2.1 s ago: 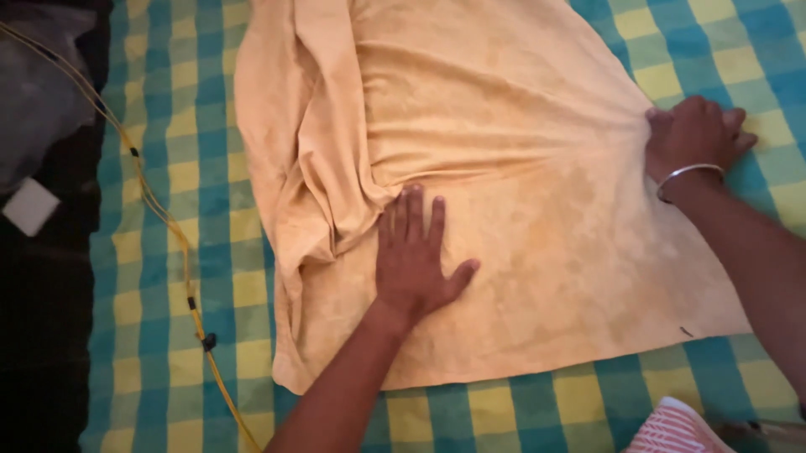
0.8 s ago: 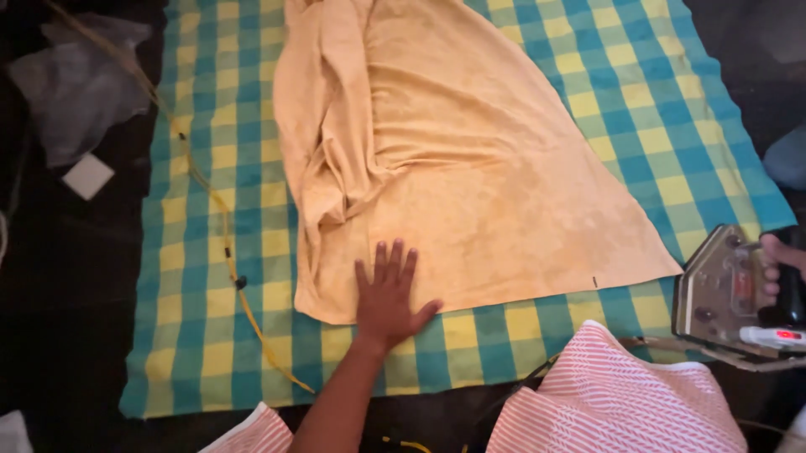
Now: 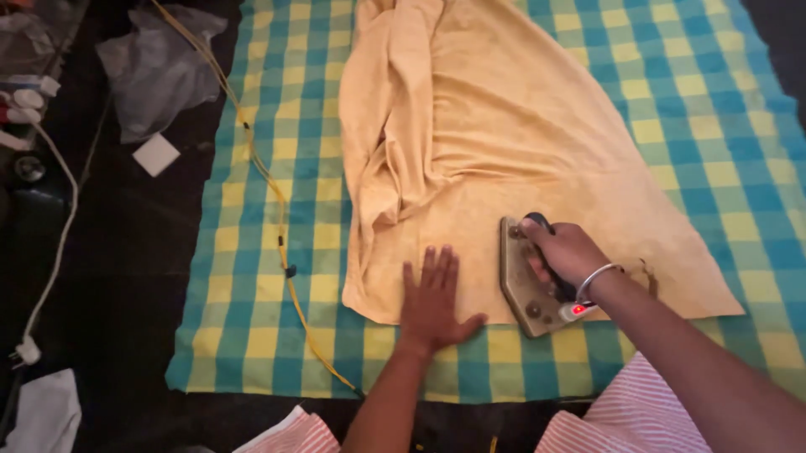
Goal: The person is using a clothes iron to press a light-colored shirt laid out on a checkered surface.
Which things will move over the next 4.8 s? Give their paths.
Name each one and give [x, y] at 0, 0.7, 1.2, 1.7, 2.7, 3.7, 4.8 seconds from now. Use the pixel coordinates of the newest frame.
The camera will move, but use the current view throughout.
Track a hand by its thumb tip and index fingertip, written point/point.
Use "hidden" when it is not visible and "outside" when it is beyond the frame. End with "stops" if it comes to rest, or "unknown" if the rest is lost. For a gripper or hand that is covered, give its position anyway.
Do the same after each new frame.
metal clothes iron with black handle: [544, 277] [539, 292] [514, 218] [534, 268] [551, 219] [586, 238] [617, 212]
left hand: [485, 315]/[452, 253] [477, 296]/[456, 243] [470, 250]/[461, 216] [470, 247]/[460, 213] [487, 237]/[480, 202] [491, 232]/[484, 197] [555, 234]/[551, 197]
right hand: [528, 219]/[537, 260] [523, 231]/[534, 274] [505, 158]/[516, 196] [532, 212]/[539, 253] [549, 164]/[561, 203] [584, 182]/[591, 222] [607, 157]/[617, 200]

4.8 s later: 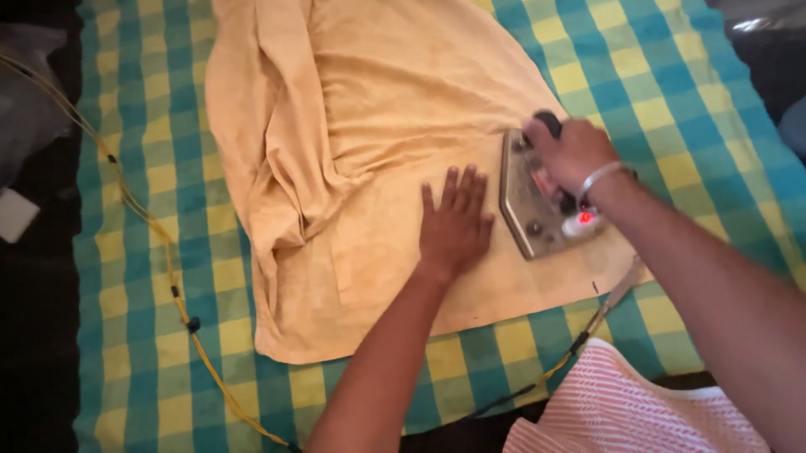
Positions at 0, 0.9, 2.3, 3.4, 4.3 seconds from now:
metal clothes iron with black handle: [545, 193] [538, 253] [608, 190] [641, 190] [617, 149]
left hand: [490, 219]/[480, 177] [464, 226]/[457, 186] [469, 228]/[452, 184] stops
right hand: [528, 129]/[546, 175] [518, 190]/[536, 237] [603, 121]/[620, 170] [644, 118]/[650, 160] [623, 71]/[623, 108]

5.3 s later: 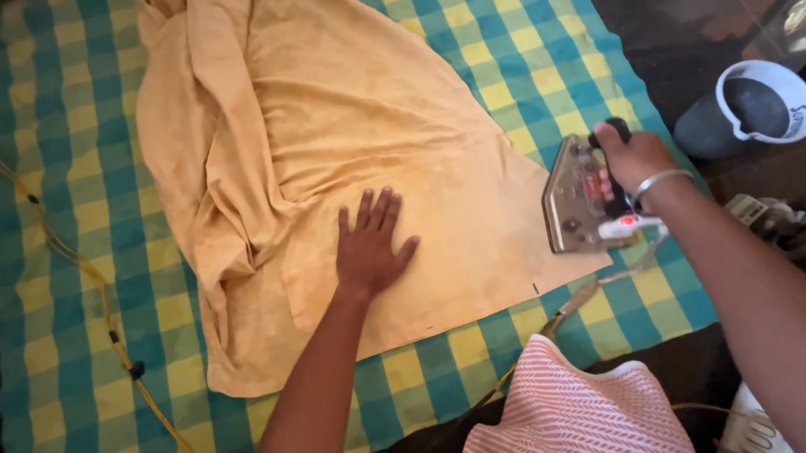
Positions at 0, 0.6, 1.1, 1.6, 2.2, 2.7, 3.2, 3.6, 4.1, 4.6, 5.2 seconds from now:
metal clothes iron with black handle: [589, 195] [619, 304] [493, 187] [529, 207] [504, 271] [464, 194] [420, 233] [421, 249] [374, 235] [381, 328] [330, 256]
left hand: [416, 239]/[395, 194] [407, 234]/[393, 196] [403, 232]/[391, 195] [396, 236]/[383, 195] [346, 269]/[316, 226] [343, 269]/[320, 227] [333, 267]/[321, 232] [333, 266]/[322, 230] [325, 268]/[319, 234] [313, 273]/[307, 242] [293, 278]/[295, 246]
right hand: [598, 130]/[604, 169] [614, 253]/[622, 286] [493, 118]/[506, 162] [530, 126]/[543, 167] [504, 200]/[508, 233] [470, 111]/[472, 144] [412, 166]/[421, 197] [402, 186]/[420, 226] [346, 172]/[366, 206] [355, 272]/[378, 308] [300, 194]/[326, 231]

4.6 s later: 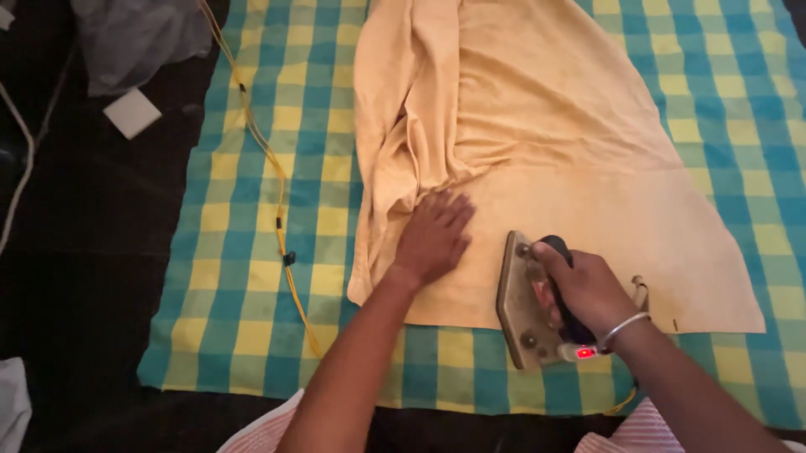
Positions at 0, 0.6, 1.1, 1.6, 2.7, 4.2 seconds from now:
metal clothes iron with black handle: [543, 302] [507, 221] [503, 219] [478, 244] [467, 292] [429, 257]
light peach shirt: [523, 164] [523, 164] [523, 164] [523, 164] [523, 164] [494, 157]
left hand: [467, 235]/[471, 205] [448, 233]/[461, 205] [434, 235]/[446, 220] [395, 277]/[410, 252] [397, 292]/[405, 263] [380, 175]/[368, 171]
right hand: [537, 243]/[542, 284] [505, 156]/[510, 198] [501, 153]/[503, 188] [466, 181]/[482, 214] [463, 229]/[472, 256] [412, 197]/[425, 232]

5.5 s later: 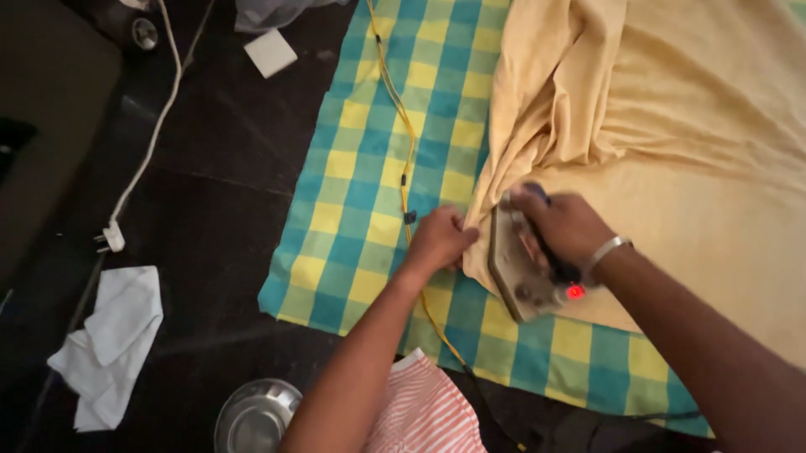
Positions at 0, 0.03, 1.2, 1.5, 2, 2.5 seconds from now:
metal clothes iron with black handle: [533, 258] [529, 250] [537, 328] [524, 320] [497, 301] [542, 320]
light peach shirt: [642, 164] [642, 167] [651, 181] [668, 181] [728, 204] [703, 189]
left hand: [480, 231]/[465, 234] [480, 228]/[465, 232] [473, 232]/[465, 234] [467, 233]/[463, 235] [464, 242]/[459, 245] [474, 253]/[458, 251]
right hand: [514, 190]/[525, 234] [511, 180]/[523, 225] [510, 289]/[530, 314] [497, 269]/[516, 304] [490, 240]/[499, 268] [548, 272]/[555, 299]

